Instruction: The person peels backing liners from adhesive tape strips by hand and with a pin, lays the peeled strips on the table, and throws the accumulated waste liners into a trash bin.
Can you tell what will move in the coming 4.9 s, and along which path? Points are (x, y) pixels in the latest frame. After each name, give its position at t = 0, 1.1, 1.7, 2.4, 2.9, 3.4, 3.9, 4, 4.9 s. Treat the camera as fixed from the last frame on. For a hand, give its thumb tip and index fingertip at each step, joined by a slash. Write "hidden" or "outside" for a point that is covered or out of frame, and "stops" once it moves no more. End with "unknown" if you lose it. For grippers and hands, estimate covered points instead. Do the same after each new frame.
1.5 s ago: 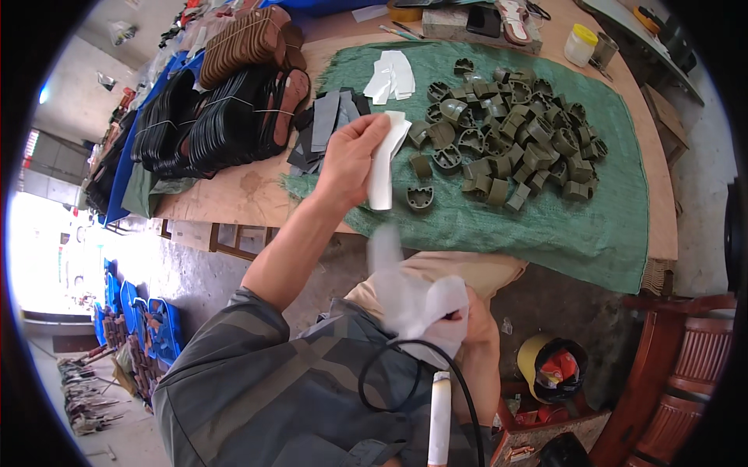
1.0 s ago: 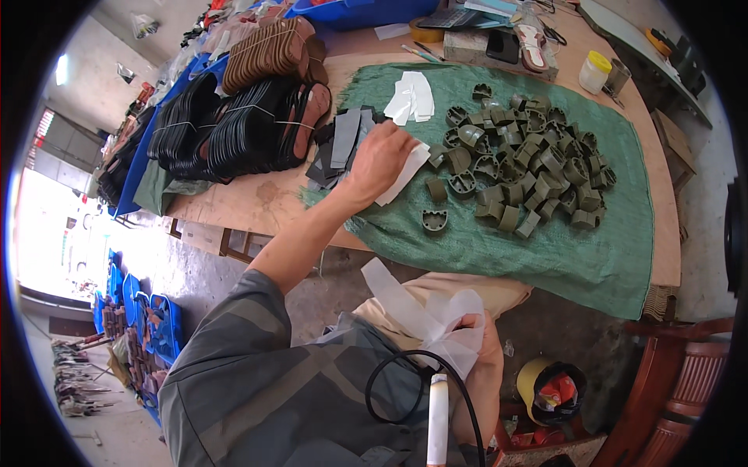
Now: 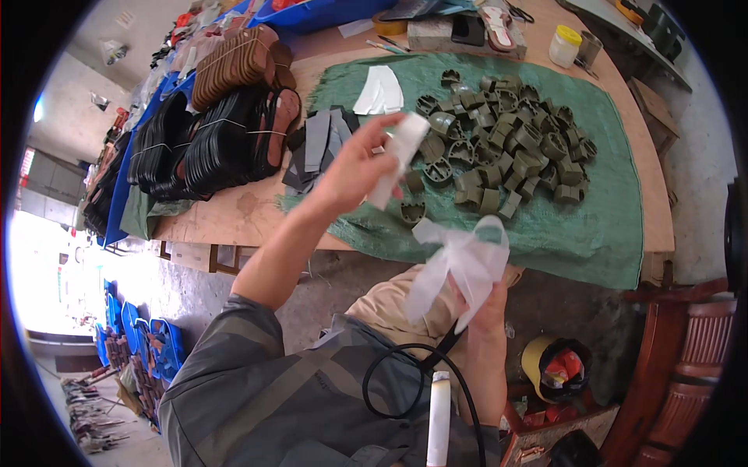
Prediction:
white adhesive tape strip: (397, 159) (441, 227) (451, 240) (446, 244) (382, 171) (379, 171) (373, 169) stops
white adhesive tape strip: hidden hidden hidden hidden hidden hidden (388, 91) (382, 83) (445, 238)
bunch of translucent backing liners: (462, 263) (485, 242) (491, 237) (480, 244) (436, 316) (450, 332) (458, 327) (456, 324) (501, 259)
left hand: (396, 161)/(404, 120) (455, 210)/(464, 198) (458, 221)/(467, 212) (452, 218)/(463, 226) (378, 134)/(384, 134) (387, 139)/(379, 136) (400, 78)/(377, 77) (392, 78)/(374, 76) (471, 221)/(481, 210)
right hand: (477, 265)/(467, 243) (481, 247)/(477, 231) (478, 241)/(476, 224) (479, 247)/(472, 226) (438, 339)/(432, 322) (447, 334)/(445, 321) (444, 329)/(444, 316) (447, 328)/(446, 316) (491, 258)/(495, 241)

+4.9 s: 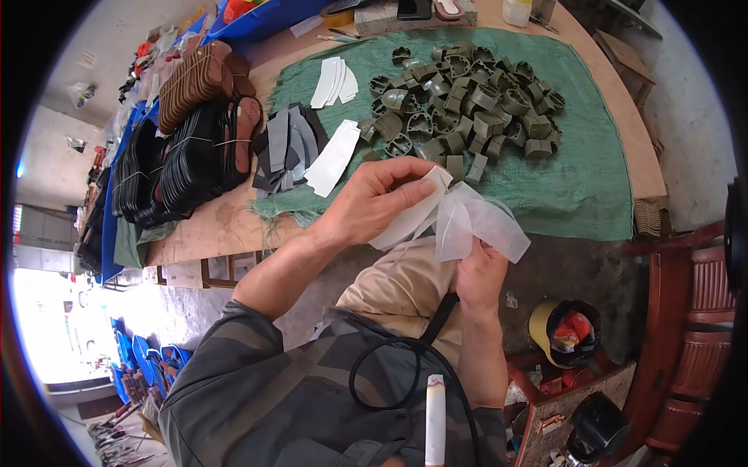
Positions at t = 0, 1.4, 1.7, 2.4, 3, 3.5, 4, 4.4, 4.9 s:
white adhesive tape strip: (413, 212) (414, 235) (410, 219) (331, 152) (332, 162) stops
bunch of translucent backing liners: (475, 224) (473, 219) (445, 240) (432, 295) (433, 256) (499, 241) (544, 273) (544, 289) (564, 311)
left hand: (430, 189)/(441, 177) (438, 196)/(452, 199) (426, 191)/(436, 196) (332, 116)/(339, 120) (291, 130)/(354, 127) (499, 204)/(495, 181) (559, 212)/(548, 249) (552, 258)/(549, 277) (584, 282)/(576, 302)
right hand: (463, 225)/(465, 207) (473, 221)/(455, 206) (442, 247)/(439, 232) (429, 317)/(420, 299) (431, 266)/(432, 238) (482, 271)/(466, 267) (556, 317)/(558, 311) (544, 296)/(552, 291) (563, 309)/(563, 310)

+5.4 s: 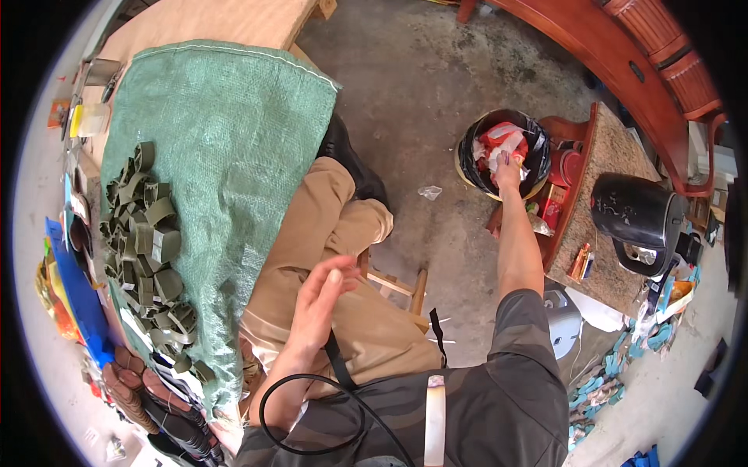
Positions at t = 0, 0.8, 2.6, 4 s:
white adhesive tape strip: hidden hidden (139, 315) (169, 395)
thin metal pin: hidden hidden (319, 260) (162, 376)
left hand: (335, 271)/(349, 260) (236, 400)/(221, 394) (139, 320)/(136, 317) (161, 390)/(150, 369)
right hand: (495, 154)/(499, 151) (507, 182)/(500, 175) (332, 272)/(324, 272) (181, 390)/(175, 380)

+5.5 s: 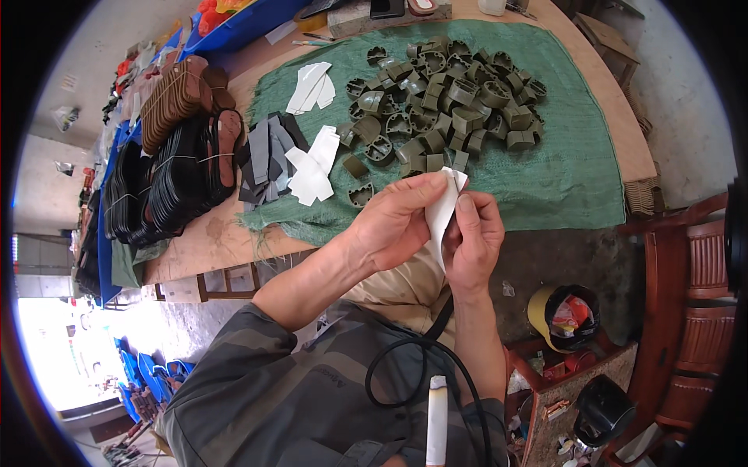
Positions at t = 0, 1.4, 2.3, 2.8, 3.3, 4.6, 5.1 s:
white adhesive tape strip: (442, 215) (313, 165) (313, 165) (313, 165) (313, 165) hidden hidden
white adhesive tape strip: hidden (316, 85) (402, 196) (412, 202) (423, 214) (315, 164) (315, 164)
white adhesive tape strip: hidden hidden hidden hidden hidden (315, 84) (328, 111)
bunch of translucent backing liners: hidden (441, 283) (445, 171) (452, 170) (453, 170) (427, 275) (421, 231)
thin metal pin: (456, 187) hidden (434, 182) (438, 184) hidden hidden hidden
left hand: (433, 171)/(459, 182) (326, 75)/(319, 73) (418, 176)/(428, 160) (428, 181)/(436, 177) (423, 174)/(441, 180) (321, 75)/(311, 69) (327, 99)/(334, 82)
right hand: (466, 201)/(460, 203) (456, 295)/(454, 287) (444, 201)/(445, 202) (447, 200)/(449, 202) (455, 193)/(452, 202) (440, 287)/(443, 281) (437, 231)/(441, 236)

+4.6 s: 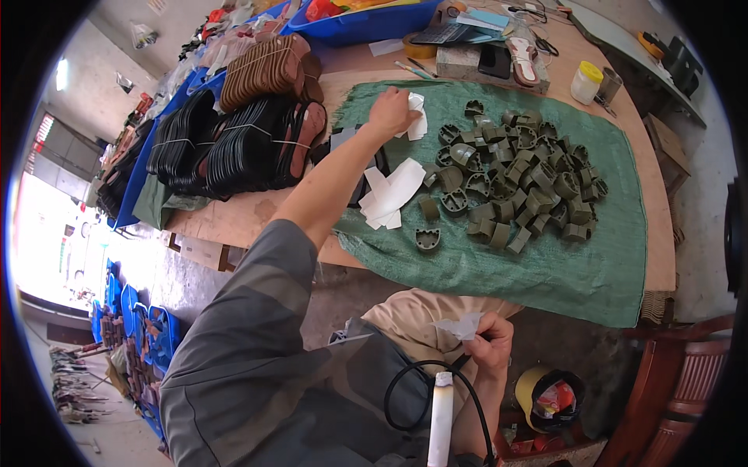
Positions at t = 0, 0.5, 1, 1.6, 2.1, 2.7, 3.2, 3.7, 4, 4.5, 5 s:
white adhesive tape strip: (409, 112) (424, 148) (470, 253) (466, 272) (463, 264) (399, 192) stops
white adhesive tape strip: hidden hidden hidden hidden hidden hidden (407, 105) (424, 113) (469, 249) (483, 249) (480, 267)
bunch of translucent backing liners: (460, 327) (472, 288) (498, 256) (517, 246) (502, 265) (474, 345) (482, 333) (484, 311) (505, 256) stops
left hand: (417, 106)/(409, 97) (426, 136)/(436, 122) (483, 235)/(490, 230) (487, 248)/(495, 250) (478, 234)/(481, 244) (406, 159)/(402, 159) (418, 101)/(401, 96) (430, 105)/(427, 97) (486, 243)/(501, 221) (496, 237)/(504, 229) (497, 248)/(500, 247)
right hand: (469, 340)/(473, 336) (486, 292)/(487, 297) (501, 268)/(500, 271) (500, 258)/(497, 263) (476, 279)/(479, 284) (460, 360)/(459, 342) (473, 345)/(473, 332) (486, 305)/(487, 310) (505, 261)/(503, 268) (511, 269)/(507, 274) (507, 263)/(505, 269)

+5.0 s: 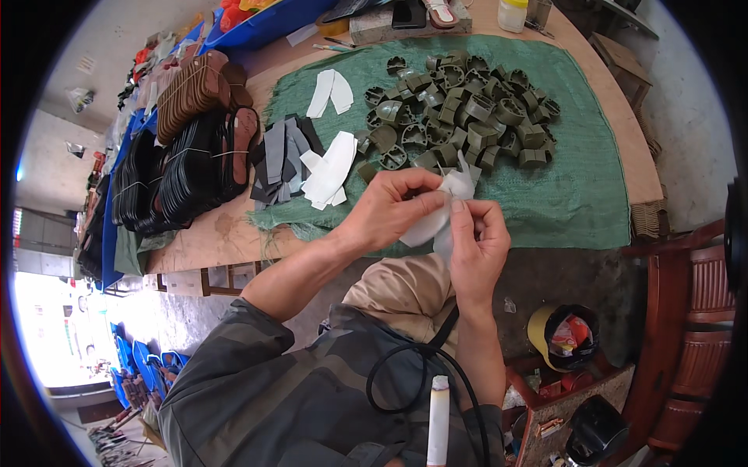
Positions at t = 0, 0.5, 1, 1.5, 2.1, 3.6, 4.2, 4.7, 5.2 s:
white adhesive tape strip: (429, 217) (426, 229) (366, 171) (336, 169) (330, 168) (330, 168) (330, 168) (330, 168) hidden
white adhesive tape strip: hidden hidden hidden hidden (323, 97) (414, 210) (423, 233) (392, 201) (343, 162)
bunch of translucent backing liners: (455, 203) (463, 213) (424, 292) (437, 307) (454, 298) (463, 227) (472, 225) (433, 289) (432, 309)
left hand: (441, 193)/(447, 191) (434, 190)/(447, 195) (363, 141)/(374, 143) (339, 152)/(336, 148) (333, 88)/(321, 87) (427, 189)/(434, 188) (433, 197)/(451, 206) (394, 158)/(407, 165) (341, 138)/(338, 142)
right hand: (457, 206)/(458, 213) (459, 208)/(451, 196) (422, 326)/(423, 313) (435, 306)/(440, 307) (441, 297)/(448, 299) (449, 214)/(450, 211) (458, 210)/(450, 211) (423, 294)/(423, 268) (419, 325)/(419, 302)

